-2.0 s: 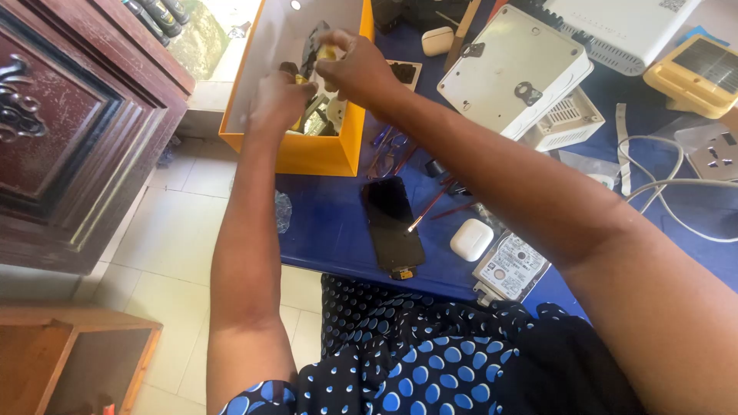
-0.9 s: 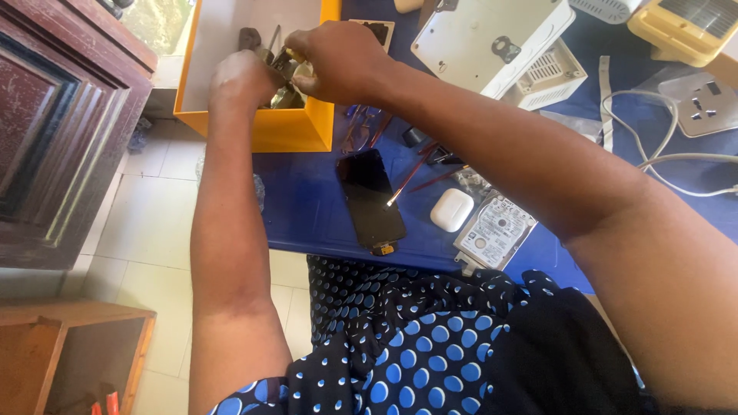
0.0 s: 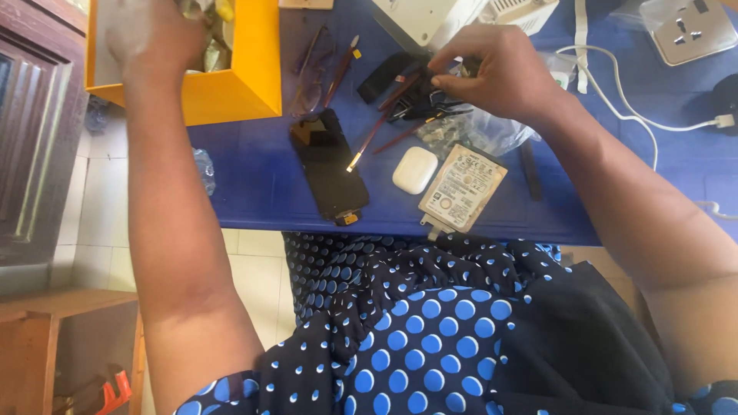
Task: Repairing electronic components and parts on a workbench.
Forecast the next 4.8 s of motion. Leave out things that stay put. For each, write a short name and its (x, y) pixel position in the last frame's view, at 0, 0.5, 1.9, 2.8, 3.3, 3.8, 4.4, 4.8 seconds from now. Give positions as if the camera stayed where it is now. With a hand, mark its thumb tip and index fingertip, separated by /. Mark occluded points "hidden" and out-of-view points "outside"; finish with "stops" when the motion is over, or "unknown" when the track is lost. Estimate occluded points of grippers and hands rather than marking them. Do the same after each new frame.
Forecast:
thin black metal pry tool: hidden hidden outside (446, 6) (454, 20) (445, 10) (456, 17) outside
yellow and dark patterned cloth: hidden hidden (490, 42) (501, 14) (510, 2) (485, 28) outside (496, 17)
left hand: (197, 19)/(174, 13) outside/(374, 17) (448, 48)/outside (444, 57)/(449, 1) (452, 67)/(455, 6) (442, 60)/(447, 5) (451, 66)/(456, 10) (446, 52)/outside
right hand: (440, 82)/(438, 64) (422, 111)/(419, 91) (462, 9)/(462, 1) (456, 19)/(476, 13) (473, 3)/outside (444, 27)/(464, 29) outside (454, 18)/(473, 10)

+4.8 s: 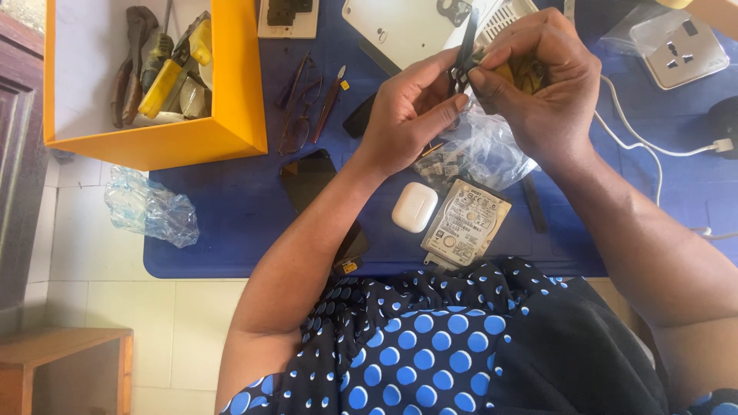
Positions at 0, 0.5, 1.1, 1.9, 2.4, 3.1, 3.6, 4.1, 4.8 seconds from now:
thin black metal pry tool: (465, 53) (457, 57) (437, 53) (461, 61) (460, 72) (446, 75) (433, 70) (434, 70) (414, 72)
yellow and dark patterned cloth: (519, 76) (512, 80) (489, 104) (518, 73) (517, 80) (494, 97) (479, 115) (481, 91) (461, 89)
left hand: (466, 103)/(470, 49) (448, 75)/(466, 47) (433, 58)/(452, 50) (443, 65)/(480, 48) (445, 70)/(477, 64) (437, 72)/(464, 66) (423, 65)/(450, 61) (425, 66)/(452, 73) (408, 61)/(433, 58)
right hand: (477, 73)/(496, 68) (467, 80)/(486, 81) (448, 108)/(465, 102) (480, 77)/(501, 74) (475, 79)/(492, 80) (457, 96)/(470, 91) (445, 122)/(453, 113) (449, 95)/(462, 71) (432, 100)/(440, 78)

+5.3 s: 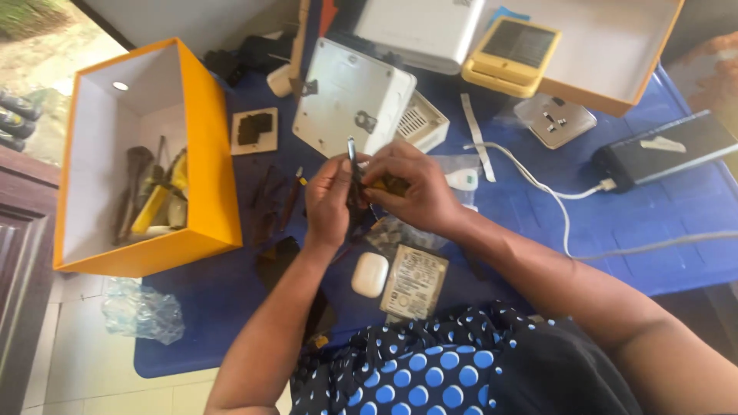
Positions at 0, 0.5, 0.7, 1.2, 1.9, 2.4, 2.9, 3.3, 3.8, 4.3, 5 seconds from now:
thin black metal pry tool: (354, 171) (354, 171) (351, 173) (351, 177) (369, 181) (366, 183) (356, 169) (360, 168) (355, 166) (361, 168) (364, 176)
yellow and dark patterned cloth: (387, 184) (385, 174) (383, 178) (389, 194) (399, 168) (400, 165) (400, 165) (397, 170) (398, 170) (399, 170) (402, 165)
left hand: (347, 164)/(366, 161) (343, 165)/(362, 163) (344, 169)/(363, 170) (342, 172)/(362, 168) (364, 183)/(372, 157) (361, 182)/(367, 154) (352, 176)/(359, 159) (361, 178)/(363, 165) (356, 176)/(357, 162) (367, 183)/(359, 163) (373, 186)/(364, 161)
right hand: (369, 193)/(369, 178) (362, 183)/(364, 169) (360, 183)/(360, 169) (365, 201)/(363, 196) (377, 168)/(380, 160) (382, 163)/(385, 156) (382, 165)/(387, 156) (377, 170)/(382, 162) (376, 175)/(382, 165) (376, 170)/(381, 163) (383, 161)/(387, 156)

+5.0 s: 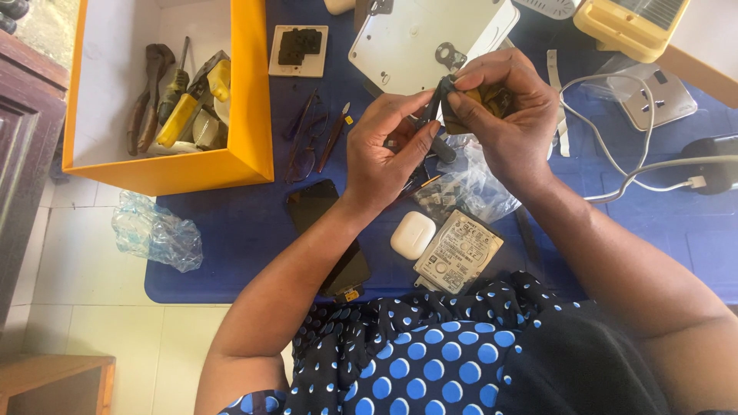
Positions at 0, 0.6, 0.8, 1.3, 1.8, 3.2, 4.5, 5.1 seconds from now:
thin black metal pry tool: (430, 113) (431, 113) (428, 108) (423, 107) (432, 108) (396, 95) (413, 91) (403, 90)
yellow and dark patterned cloth: (480, 106) (474, 103) (470, 105) (468, 106) (472, 107) (439, 146) (453, 126) (444, 135)
left hand: (438, 128)/(434, 93) (439, 128)/(434, 92) (437, 126)/(429, 89) (433, 124)/(422, 87) (424, 121)/(429, 91) (396, 99)/(393, 66) (395, 99)/(402, 66) (408, 106)/(404, 79)
right hand: (455, 98)/(465, 91) (460, 93)/(469, 82) (454, 99)/(460, 86) (448, 105)/(455, 92) (451, 102)/(457, 88) (414, 152)/(411, 135) (425, 125)/(429, 122) (411, 144)/(419, 124)

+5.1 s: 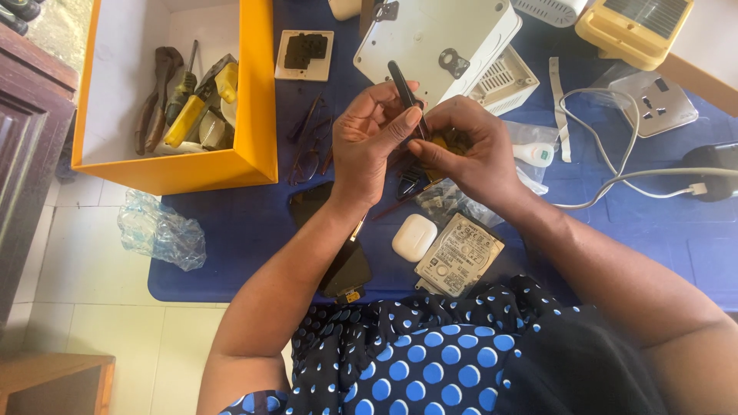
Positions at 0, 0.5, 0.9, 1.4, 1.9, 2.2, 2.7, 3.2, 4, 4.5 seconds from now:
thin black metal pry tool: (408, 100) (408, 105) (411, 103) (406, 98) (427, 116) (427, 117) (408, 110) (389, 99) (418, 112) (425, 111)
yellow and dark patterned cloth: (447, 144) (453, 145) (456, 138) (468, 124) (465, 121) (463, 126) (448, 147) (448, 143) (458, 128) (466, 121)
left hand: (413, 115)/(410, 90) (417, 118)/(413, 101) (424, 124)/(418, 97) (400, 106)/(413, 76) (423, 125)/(437, 104) (425, 127)/(436, 107) (404, 111)/(416, 88) (388, 101)/(397, 76) (413, 118)/(420, 90) (415, 119)/(426, 84)
right hand: (415, 152)/(423, 133) (420, 143)/(428, 134) (422, 137)/(434, 129) (445, 120)/(449, 110) (442, 128)/(452, 104) (438, 128)/(444, 112) (422, 153)/(422, 134) (426, 154)/(420, 141) (437, 131)/(442, 115) (445, 124)/(450, 108)

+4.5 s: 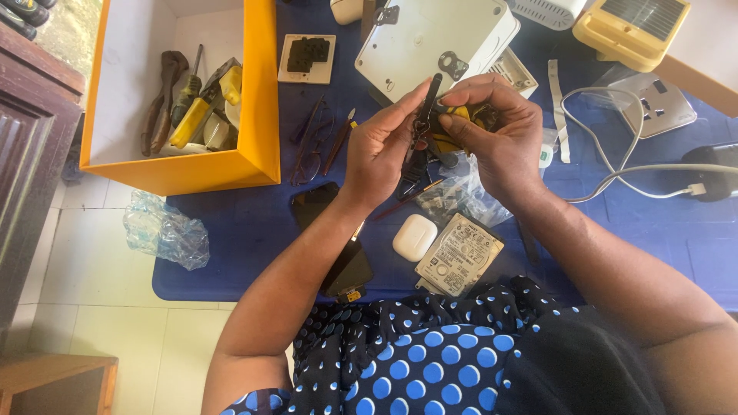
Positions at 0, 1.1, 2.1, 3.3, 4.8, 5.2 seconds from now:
yellow and dark patterned cloth: (466, 122) (449, 126) (451, 128) (464, 113) (450, 134) (470, 120)
left hand: (415, 120)/(426, 85) (419, 121)/(423, 91) (431, 131)/(427, 100) (433, 128)/(434, 105) (429, 127)/(430, 102) (438, 135)/(435, 110)
right hand: (445, 124)/(450, 109) (442, 133)/(443, 113) (434, 135)/(442, 119) (459, 111)/(467, 98) (439, 134)/(445, 121) (460, 113)/(466, 99)

